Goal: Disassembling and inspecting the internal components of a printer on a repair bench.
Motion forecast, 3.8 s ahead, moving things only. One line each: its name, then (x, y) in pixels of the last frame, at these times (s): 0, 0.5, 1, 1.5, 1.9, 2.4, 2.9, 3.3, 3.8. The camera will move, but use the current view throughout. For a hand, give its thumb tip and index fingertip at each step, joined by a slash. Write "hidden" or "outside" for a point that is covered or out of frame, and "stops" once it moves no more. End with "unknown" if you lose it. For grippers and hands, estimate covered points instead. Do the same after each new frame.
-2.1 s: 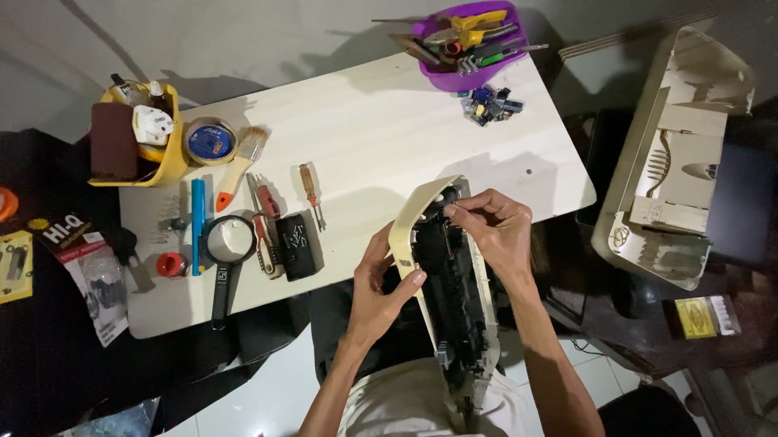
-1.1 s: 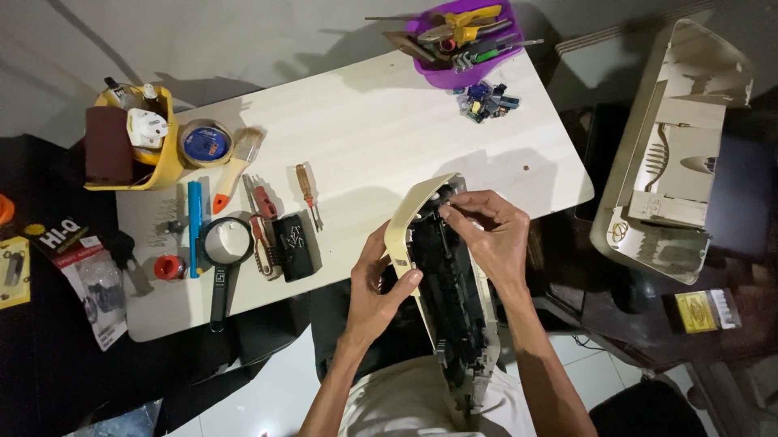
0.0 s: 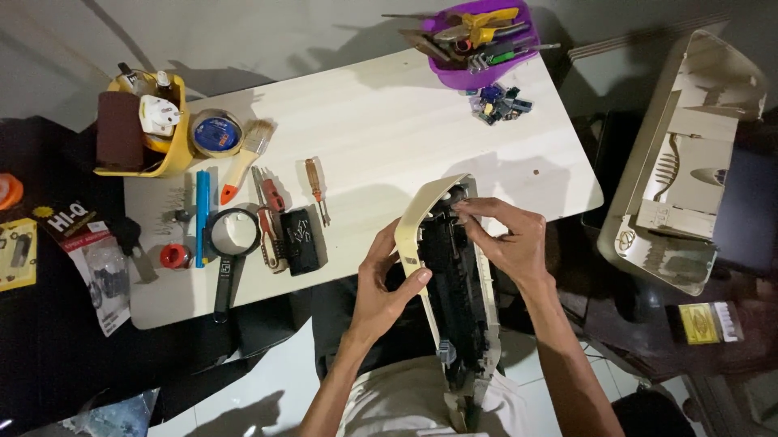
left hand: (432, 268)/(413, 216) (433, 268)/(411, 214) (442, 263)/(403, 207) stops

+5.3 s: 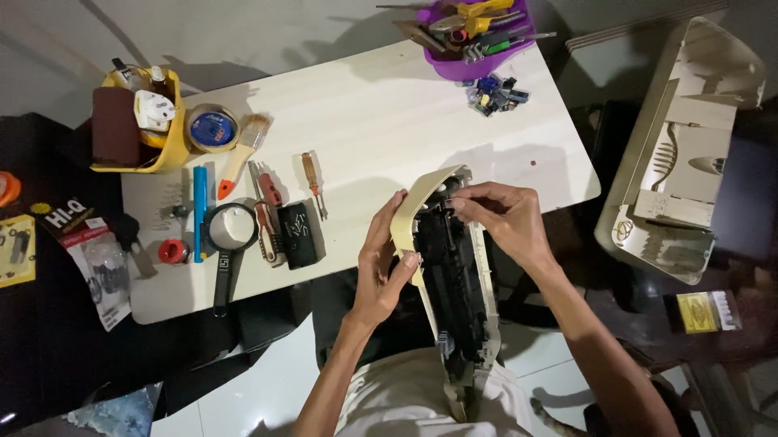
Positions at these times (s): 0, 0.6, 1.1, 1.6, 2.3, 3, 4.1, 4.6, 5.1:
right hand: (455, 200)/(452, 195) (459, 216)/(447, 199) (460, 213)/(445, 201) (454, 205)/(451, 192) (458, 206)/(450, 193) (459, 205)/(455, 205) (461, 204)/(448, 203) (452, 204)/(453, 192) (452, 203)/(453, 196)

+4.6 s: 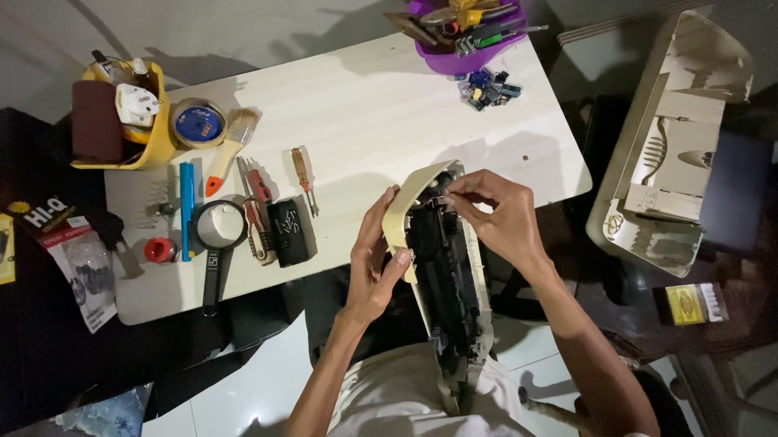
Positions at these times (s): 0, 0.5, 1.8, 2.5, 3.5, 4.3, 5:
right hand: (445, 199)/(446, 187) (445, 199)/(446, 191) (455, 216)/(437, 201) (451, 207)/(439, 198) (443, 199)/(444, 187) (463, 205)/(443, 199) (457, 201)/(434, 203)

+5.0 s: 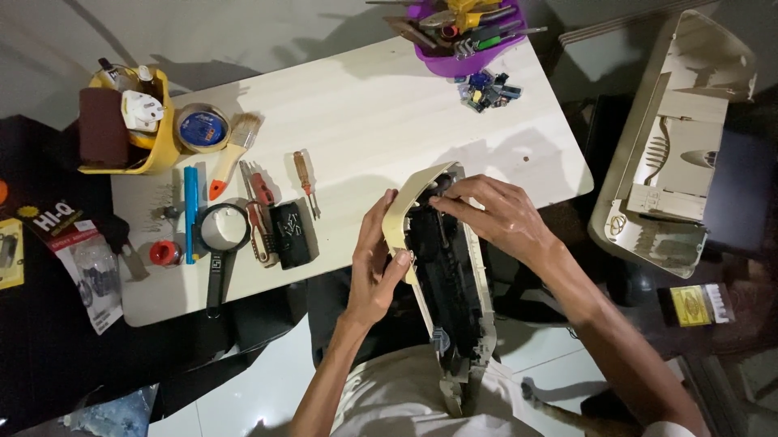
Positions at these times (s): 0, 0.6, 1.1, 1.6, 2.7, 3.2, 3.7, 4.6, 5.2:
left hand: (410, 250)/(391, 192) (410, 251)/(389, 193) (409, 250)/(389, 194) (426, 251)/(391, 188) (437, 244)/(386, 196) stops

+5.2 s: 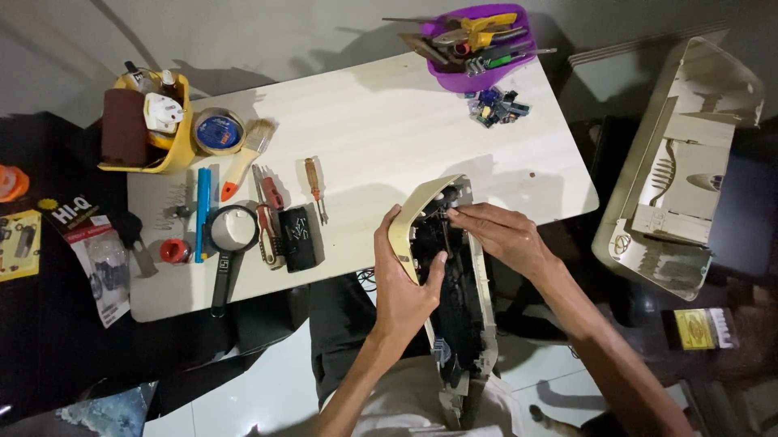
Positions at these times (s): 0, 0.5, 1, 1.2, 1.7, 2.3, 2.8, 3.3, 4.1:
right hand: (461, 225)/(447, 208) (463, 228)/(449, 210) (464, 227)/(448, 217) (464, 223)/(448, 202) (446, 212)/(443, 211) (449, 208)/(447, 207) (449, 215)/(449, 202) (459, 211)/(451, 209) (453, 217)/(446, 212)

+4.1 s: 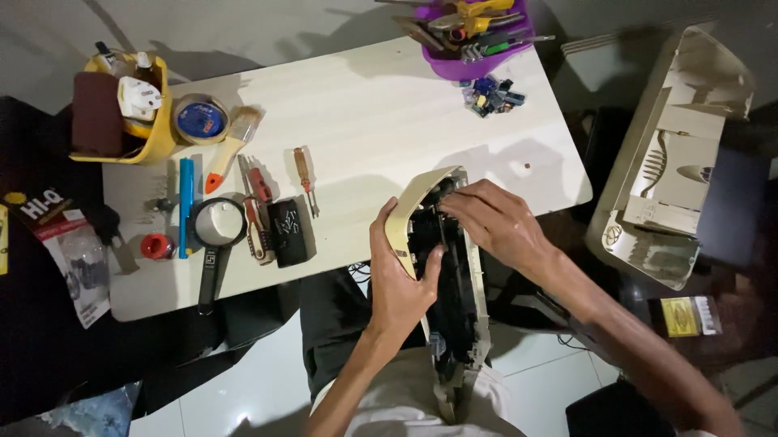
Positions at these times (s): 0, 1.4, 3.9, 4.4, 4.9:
open beige printer chassis with black mechanism: (446, 285) (450, 291) (436, 293) (459, 223) (448, 182)
thin metal screwdriver bit: hidden hidden (583, 319) (619, 122) (569, 71)
left hand: (439, 250)/(391, 200) (439, 249)/(392, 202) (335, 297)/(317, 286) (317, 300)/(322, 277) (348, 283)/(334, 252)
right hand: (450, 209)/(443, 204) (446, 203)/(450, 203) (548, 339)/(545, 331) (623, 137)/(630, 163) (573, 89)/(579, 101)

